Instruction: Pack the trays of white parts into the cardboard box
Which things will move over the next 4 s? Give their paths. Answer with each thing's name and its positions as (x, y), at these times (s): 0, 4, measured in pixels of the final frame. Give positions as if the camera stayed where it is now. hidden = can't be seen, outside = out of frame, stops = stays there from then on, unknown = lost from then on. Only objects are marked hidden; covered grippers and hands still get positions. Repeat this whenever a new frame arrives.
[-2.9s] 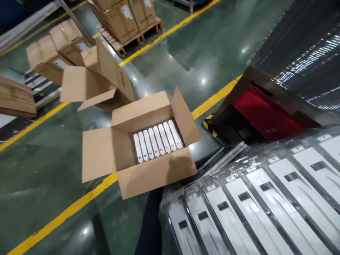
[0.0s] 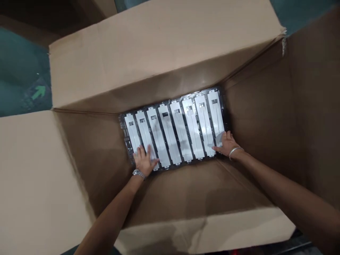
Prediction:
clear plastic tray of white parts: (174, 130) (184, 146)

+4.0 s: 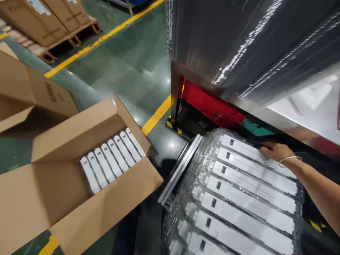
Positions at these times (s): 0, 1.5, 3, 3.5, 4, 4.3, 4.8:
clear plastic tray of white parts: (244, 205) hidden (112, 155) (119, 153) (112, 153) (114, 154) (105, 155)

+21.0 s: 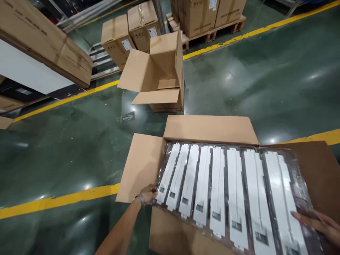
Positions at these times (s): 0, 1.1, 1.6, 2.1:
clear plastic tray of white parts: (219, 188) (208, 177) (207, 175) (206, 173)

